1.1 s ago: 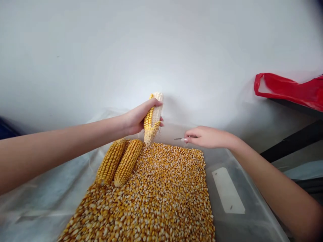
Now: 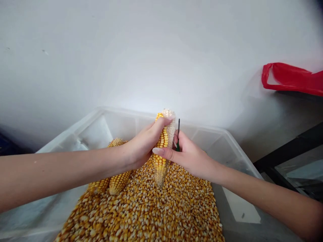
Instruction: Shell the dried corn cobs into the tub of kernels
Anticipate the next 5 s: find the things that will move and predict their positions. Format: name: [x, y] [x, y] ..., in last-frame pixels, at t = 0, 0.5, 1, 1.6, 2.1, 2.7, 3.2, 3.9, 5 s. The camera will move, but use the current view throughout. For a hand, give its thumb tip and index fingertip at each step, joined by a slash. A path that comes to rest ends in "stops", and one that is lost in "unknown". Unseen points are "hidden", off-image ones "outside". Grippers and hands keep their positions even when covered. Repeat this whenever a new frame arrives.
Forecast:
partly shelled corn cob: [164, 147] [159, 159] [161, 159] [164, 158] [172, 143] [171, 145] [171, 146] [170, 137] [159, 147]
small green-handled screwdriver: [178, 140] [176, 148] [182, 143] [184, 139] [191, 134] [193, 132] [192, 135] [202, 129] [180, 166]
left hand: [171, 124]/[182, 135] [170, 131]/[177, 148] [174, 134]/[183, 138] [173, 129]/[187, 137] [180, 165]/[183, 131] [178, 169]/[184, 132] [180, 169]/[185, 130] [171, 158]/[183, 129] [172, 129]/[176, 120]
right hand: [157, 153]/[163, 141] [163, 156]/[174, 155] [166, 156]/[180, 148] [165, 151]/[177, 143] [177, 132]/[189, 134] [181, 131]/[191, 133] [184, 127]/[192, 134] [200, 118]/[192, 123] [172, 188]/[169, 180]

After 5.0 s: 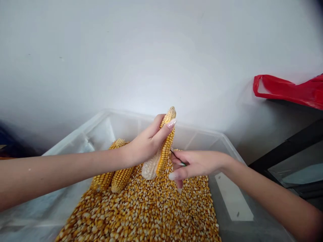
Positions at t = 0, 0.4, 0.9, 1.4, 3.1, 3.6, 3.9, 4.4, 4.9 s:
partly shelled corn cob: [161, 145] [159, 154] [159, 159] [159, 156] [160, 159] [159, 163] [164, 159] stops
small green-handled screwdriver: [181, 161] [180, 167] [169, 172] stops
left hand: [174, 129]/[177, 122] [172, 128]/[180, 122] [182, 139]/[193, 135] [180, 142]/[186, 143] unknown
right hand: [174, 180]/[170, 175] [177, 155]/[181, 160] [185, 127]/[181, 136] [183, 128]/[183, 139] [184, 130]/[186, 141] [185, 131]/[184, 142] [188, 126]/[187, 137] [187, 128]/[188, 140] [189, 125]/[189, 137]

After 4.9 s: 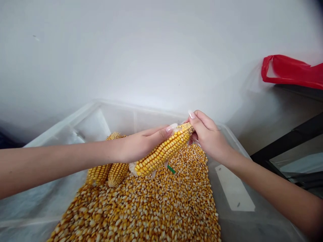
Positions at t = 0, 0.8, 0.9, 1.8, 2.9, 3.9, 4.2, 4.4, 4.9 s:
partly shelled corn cob: [161, 151] [166, 113] [165, 113] [158, 148] [160, 144] [159, 143] [160, 142] [157, 143] [160, 138]
left hand: [178, 131]/[189, 140] [172, 122]/[181, 117] [173, 124]/[181, 120] unknown
right hand: [190, 114]/[189, 127] [186, 124]/[183, 131] [183, 131]/[185, 132] [166, 142]/[174, 121] [171, 138]/[176, 118] [181, 128]/[174, 120] [184, 126]/[173, 120] [185, 125]/[173, 119] [185, 135]/[172, 119]

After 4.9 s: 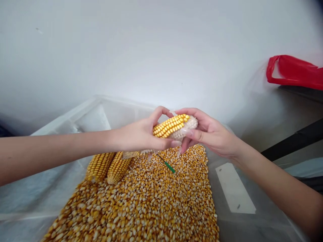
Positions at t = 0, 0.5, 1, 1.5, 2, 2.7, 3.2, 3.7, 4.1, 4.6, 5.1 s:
left hand: [174, 145]/[175, 122] [170, 148]/[173, 127] [169, 148]/[168, 136] [173, 155]/[181, 147] [167, 150]/[171, 144] [161, 150]/[165, 144] [162, 151]/[164, 142] [160, 152]/[164, 143] [161, 152]/[166, 145] stops
right hand: [188, 131]/[175, 116] [188, 124]/[174, 119] [186, 119]/[172, 122] [189, 119]/[173, 120] [187, 119]/[171, 122] [183, 125]/[169, 129] [181, 121]/[169, 127] [178, 128]/[167, 131] [178, 133]/[167, 132] [175, 129]/[164, 131] [177, 132]/[166, 132]

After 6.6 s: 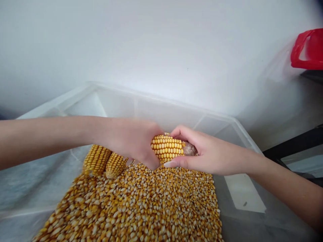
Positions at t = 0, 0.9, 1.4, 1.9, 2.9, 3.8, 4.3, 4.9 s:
partly shelled corn cob: [161, 149] [161, 142] [168, 141] [173, 140] [178, 147] stops
left hand: [156, 166]/[159, 162] [155, 161]/[158, 153] [162, 158]/[164, 152] [172, 154]/[165, 141] unknown
right hand: [175, 166]/[169, 147] [174, 160]/[171, 149] [176, 161]/[173, 143] [179, 175]/[170, 134] [172, 166]/[177, 149] [169, 159]/[180, 144] [170, 157]/[181, 148] [168, 160]/[183, 150]

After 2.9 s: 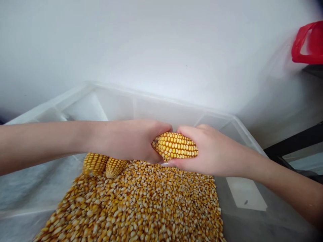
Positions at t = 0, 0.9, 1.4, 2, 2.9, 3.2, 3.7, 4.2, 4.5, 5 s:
partly shelled corn cob: [177, 146] [176, 144] [176, 144] [177, 144] [173, 141] [174, 141] [172, 137] [172, 133] [171, 137] [169, 137]
right hand: [170, 165]/[175, 148] [167, 157]/[179, 143] [169, 156]/[179, 146] [166, 159]/[182, 148] [167, 161]/[171, 141] [164, 156]/[173, 141] [173, 154]/[165, 133] [168, 153]/[167, 133] [175, 162]/[165, 133] [178, 161]/[162, 127]

